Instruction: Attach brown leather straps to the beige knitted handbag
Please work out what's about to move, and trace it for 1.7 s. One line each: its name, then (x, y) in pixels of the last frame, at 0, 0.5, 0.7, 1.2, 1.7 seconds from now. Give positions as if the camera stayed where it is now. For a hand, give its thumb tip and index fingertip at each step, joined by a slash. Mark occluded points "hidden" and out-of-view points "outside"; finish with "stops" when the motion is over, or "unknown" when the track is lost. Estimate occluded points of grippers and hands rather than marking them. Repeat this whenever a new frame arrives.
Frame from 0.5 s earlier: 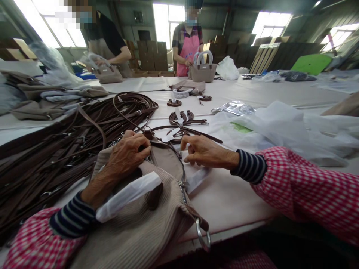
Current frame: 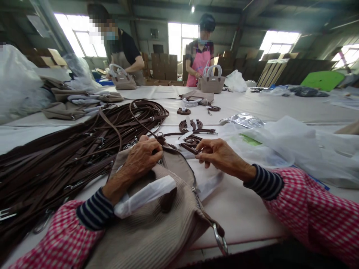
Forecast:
brown leather strap: (192, 144) (208, 145) stops
right hand: (197, 157)/(196, 154) (178, 155)/(174, 155) (173, 156)/(170, 157) (168, 156)/(167, 158) (166, 156)/(165, 154)

